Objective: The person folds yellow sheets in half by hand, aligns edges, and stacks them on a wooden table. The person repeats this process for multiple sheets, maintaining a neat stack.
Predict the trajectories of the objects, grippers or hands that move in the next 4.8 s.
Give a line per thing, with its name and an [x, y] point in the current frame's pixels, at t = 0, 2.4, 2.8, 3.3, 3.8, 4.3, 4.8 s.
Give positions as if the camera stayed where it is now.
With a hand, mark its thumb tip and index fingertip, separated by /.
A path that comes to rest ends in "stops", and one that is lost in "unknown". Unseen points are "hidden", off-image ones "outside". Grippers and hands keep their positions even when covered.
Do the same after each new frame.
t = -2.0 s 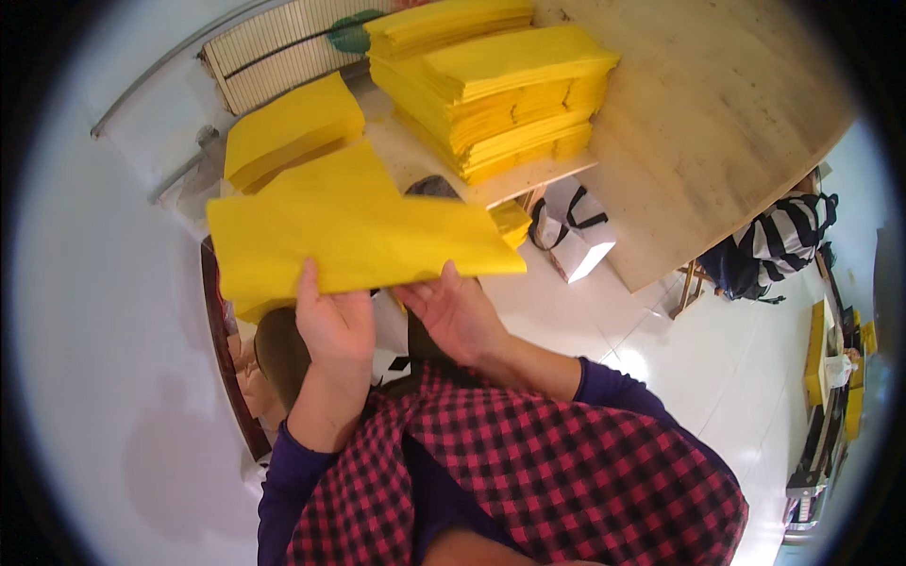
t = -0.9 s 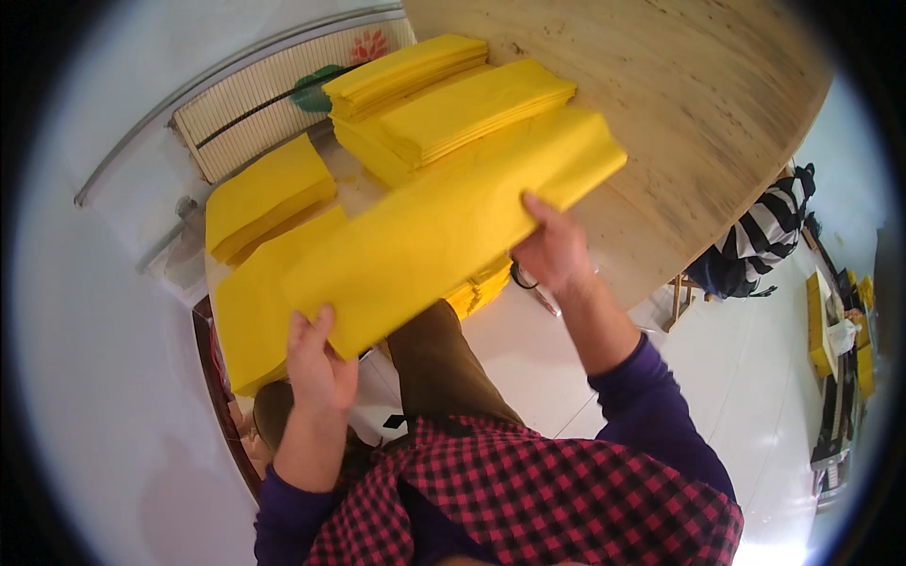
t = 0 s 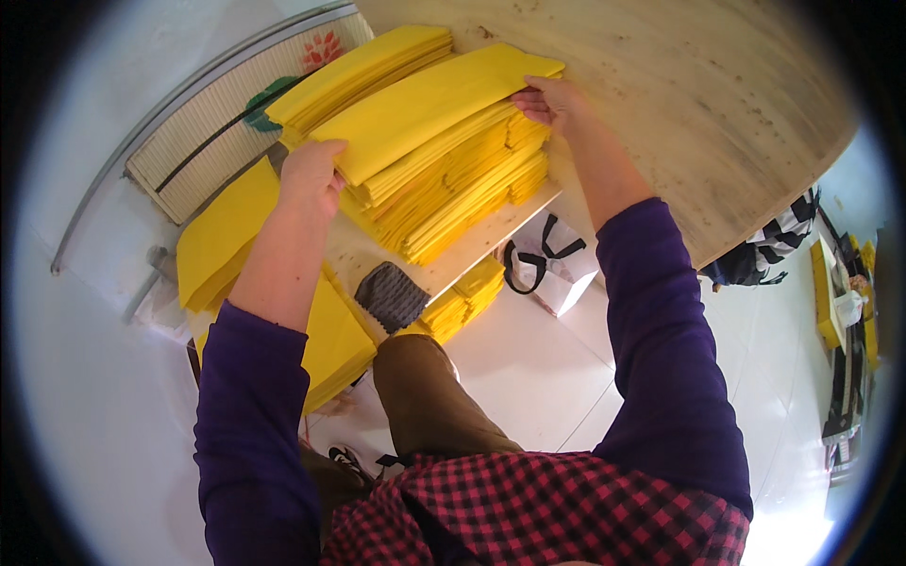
right hand: [525, 76]/[519, 86] [362, 429]/[287, 392] [379, 311]/[366, 297] [393, 300]/[391, 277] [371, 314]/[370, 292] [287, 314]/[286, 289] [293, 319]/[291, 289]

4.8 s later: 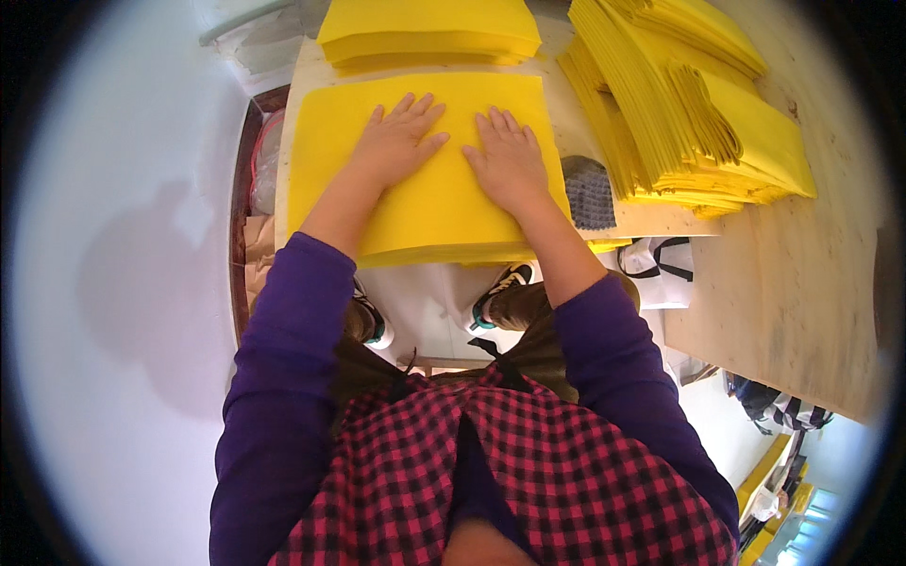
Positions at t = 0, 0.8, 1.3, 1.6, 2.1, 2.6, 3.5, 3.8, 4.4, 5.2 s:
left hand: [441, 137]/[437, 106] [345, 128]/[340, 98] [326, 143]/[327, 138] [323, 110]/[322, 102] [324, 128]/[326, 119] [320, 126]/[321, 121] [315, 171]/[317, 163] [303, 152]/[310, 141] [285, 191]/[293, 176] [312, 174]/[316, 168]
right hand: [468, 147]/[483, 115] [474, 139]/[486, 110] [519, 138]/[519, 134] [514, 98]/[516, 90] [513, 115]/[514, 109] [519, 121]/[519, 116] [530, 164]/[529, 149] [562, 133]/[563, 118] [594, 180]/[594, 166] [533, 165]/[532, 154]

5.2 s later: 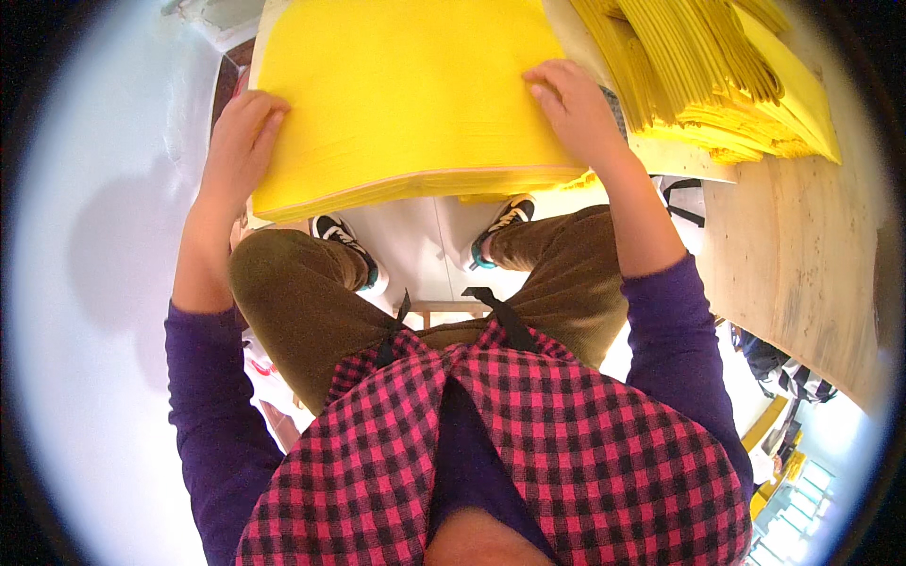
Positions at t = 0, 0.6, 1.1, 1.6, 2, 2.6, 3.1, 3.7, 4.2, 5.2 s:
left hand: [276, 112]/[280, 104] [290, 160]/[294, 123] [288, 167]/[292, 140] [283, 167]/[289, 143] [283, 169]/[287, 144] [283, 169]/[288, 147] [281, 168]/[286, 142] [252, 167]/[254, 147] [286, 103]/[281, 109] [278, 100]/[276, 100]
right hand: [536, 86]/[534, 75] [518, 136]/[521, 87] [513, 147]/[518, 101] [590, 131]/[600, 106] [582, 116]/[584, 103] [571, 98]/[570, 102] [585, 97]/[582, 100] [600, 121]/[602, 117] [535, 85]/[536, 80] [545, 67]/[544, 59]

